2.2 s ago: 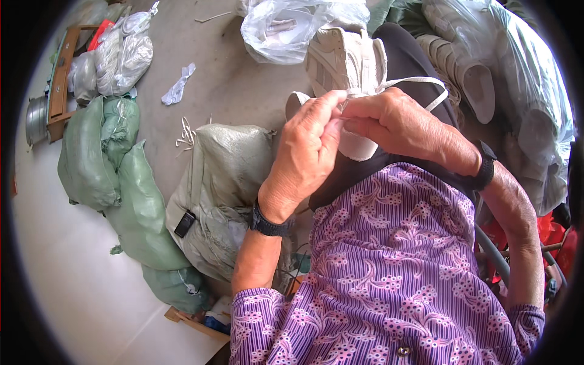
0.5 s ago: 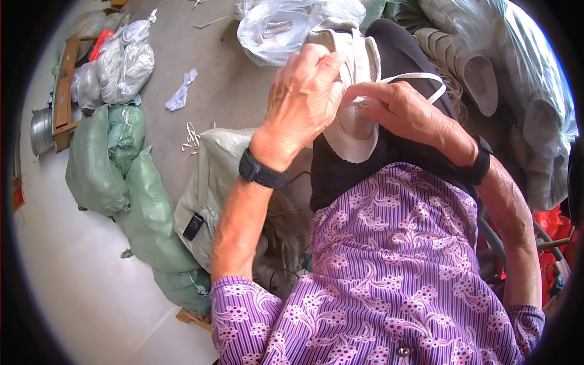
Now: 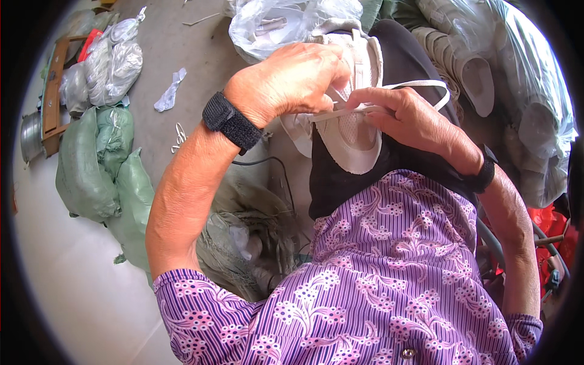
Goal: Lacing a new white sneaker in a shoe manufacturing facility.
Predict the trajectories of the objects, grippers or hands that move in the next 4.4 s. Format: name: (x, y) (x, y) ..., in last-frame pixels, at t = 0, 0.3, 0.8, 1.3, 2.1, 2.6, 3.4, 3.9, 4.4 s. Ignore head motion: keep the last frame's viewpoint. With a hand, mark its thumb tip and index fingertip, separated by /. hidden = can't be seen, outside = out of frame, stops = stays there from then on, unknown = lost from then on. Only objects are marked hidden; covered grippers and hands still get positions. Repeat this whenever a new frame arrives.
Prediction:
white shoelace: (388, 88) (388, 87) (434, 80) (427, 73) (404, 116) (403, 113) (365, 100) (381, 67) (355, 100)
left hand: (330, 100)/(333, 81) (334, 110)/(336, 91) (337, 111)/(336, 92) (334, 103)/(338, 85) (336, 110)/(332, 97) (342, 105)/(333, 92) (348, 109)/(325, 104) (341, 102)/(329, 82) (334, 99)/(322, 89)
right hand: (374, 117)/(353, 104) (379, 119)/(356, 107) (352, 88)/(350, 86) (347, 90)/(345, 83) (346, 92)/(337, 85) (340, 97)/(337, 90) (342, 68)/(339, 65) (417, 34)/(414, 26) (366, 76)/(365, 72)

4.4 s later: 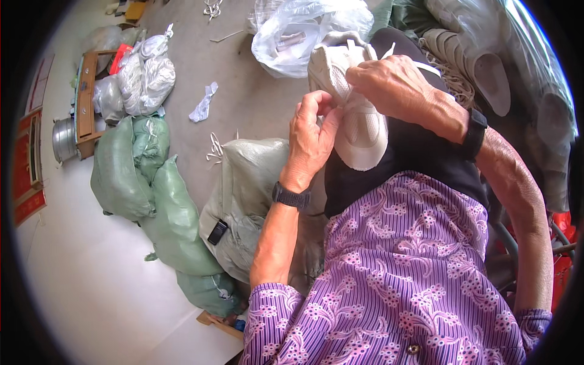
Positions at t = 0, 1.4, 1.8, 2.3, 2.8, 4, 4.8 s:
white sneaker: (351, 102) (349, 97) (351, 97) (357, 99) (342, 114) stops
white shoelace: (360, 108) (353, 96) (329, 103) (379, 85) (406, 22) hidden hidden
left hand: (341, 109)/(331, 100) (249, 108)/(254, 92) (246, 109)/(253, 92) (306, 107)/(319, 100) (404, 55)/(404, 47) unknown
right hand: (369, 85)/(367, 81) (445, 56)/(450, 54) (362, 82)/(361, 76) (474, 28)/(476, 25) unknown

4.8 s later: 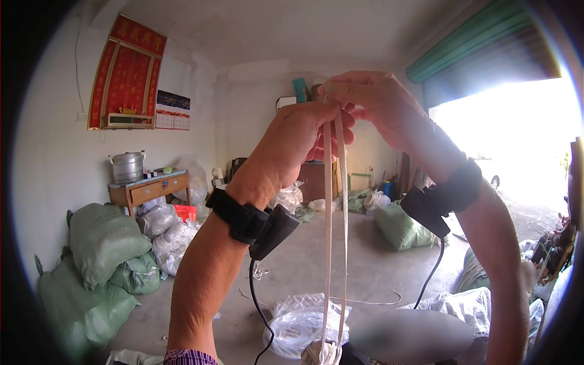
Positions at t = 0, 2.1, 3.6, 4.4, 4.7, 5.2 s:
white shoelace: (336, 237) (325, 362) outside (315, 362) (313, 361) (317, 364)
left hand: (333, 100)/(348, 119) (183, 270)/(193, 273) (286, 345)/(291, 351) (315, 361)/outside (309, 361)/outside outside
right hand: (327, 88)/(324, 94) (436, 312)/(437, 311) outside (320, 362)/(316, 356) (325, 359)/(324, 360) (329, 364)/(327, 361)

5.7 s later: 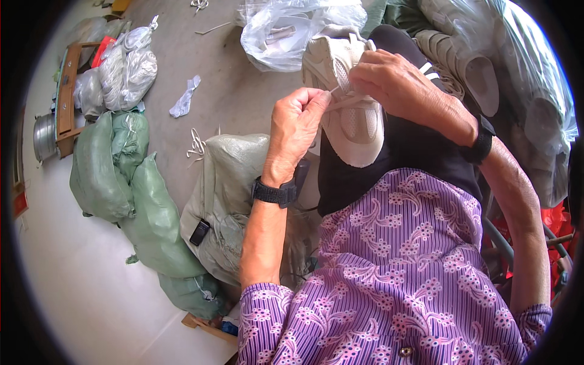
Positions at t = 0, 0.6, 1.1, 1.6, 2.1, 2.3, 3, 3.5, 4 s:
white shoelace: (339, 97) (347, 100) (353, 98) (350, 99) (345, 103) (345, 101) (348, 102) (352, 98) (367, 95)
left hand: (329, 94)/(331, 98) (330, 87)/(328, 93) (333, 82)/(330, 87) (324, 83)/(325, 88) (323, 89)/(329, 100) (329, 86)/(335, 95) (336, 85)/(335, 97) (340, 87)/(341, 97) (332, 83)/(336, 95)
right hand: (362, 85)/(360, 79) (359, 90)/(351, 83) (358, 87)/(351, 85) (349, 80)/(334, 75) (346, 81)/(337, 82) (345, 80)/(339, 80) (349, 87)/(347, 83) (357, 85)/(355, 81) (421, 42)/(426, 40)

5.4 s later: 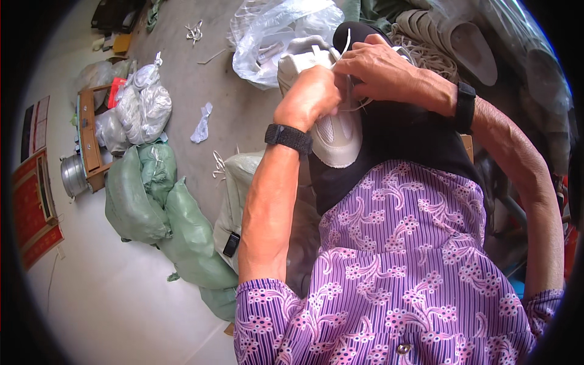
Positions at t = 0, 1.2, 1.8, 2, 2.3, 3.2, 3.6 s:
white sneaker: (328, 106) (323, 103) (330, 102) (324, 100) (320, 103) (320, 103) (308, 114)
white shoelace: (354, 106) (344, 100) (351, 96) (345, 95) (339, 99) (325, 105) (319, 112)
left hand: (336, 90)/(337, 96) (318, 63)/(317, 57) (329, 67)/(322, 57) (310, 55)/(308, 59) (284, 50)/(284, 51) (280, 53)/(286, 48) (337, 120)/(288, 104)
right hand: (357, 87)/(342, 74) (345, 84)/(346, 76) (320, 18)/(321, 21) (313, 5)/(311, 17) (297, 13)/(300, 28) (272, 41)/(272, 53) (315, 33)/(325, 45)

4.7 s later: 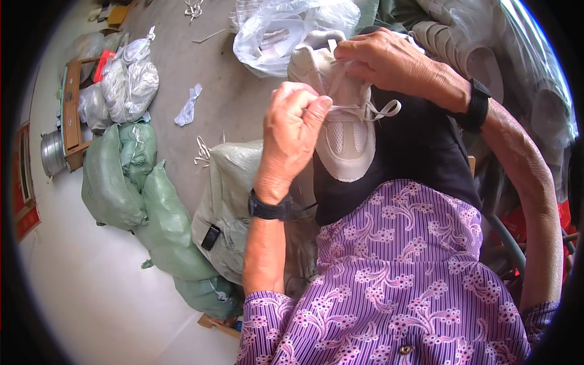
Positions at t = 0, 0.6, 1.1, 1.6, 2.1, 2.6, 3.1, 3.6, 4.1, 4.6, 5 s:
white sneaker: (339, 106) (341, 105) (335, 106) (338, 104) (334, 105) (335, 105) (337, 103) (340, 104) (353, 106) (345, 105) (340, 108)
white shoelace: (365, 109) (363, 108) (356, 102) (364, 102) (349, 100) (353, 97) (370, 85) (378, 92) (375, 88) (365, 88) (349, 99)
left hand: (327, 101)/(315, 105) (329, 121)/(323, 113) (301, 90)/(299, 80) (327, 109)/(317, 79) (326, 109)/(311, 81) (326, 108)/(311, 81) (365, 98)/(363, 94) (381, 99)/(380, 109) (367, 87)/(367, 86) (343, 102)/(338, 94) (329, 100)/(331, 95)
right hand: (354, 69)/(343, 57) (394, 41)/(396, 36) (406, 48)/(415, 49) (445, 18)/(449, 21) (378, 133)/(376, 116) (383, 93)/(379, 88) (386, 79)/(383, 74) (396, 59)/(395, 54) (456, 36)/(456, 33) (395, 72)/(395, 64) (366, 100)/(355, 96)

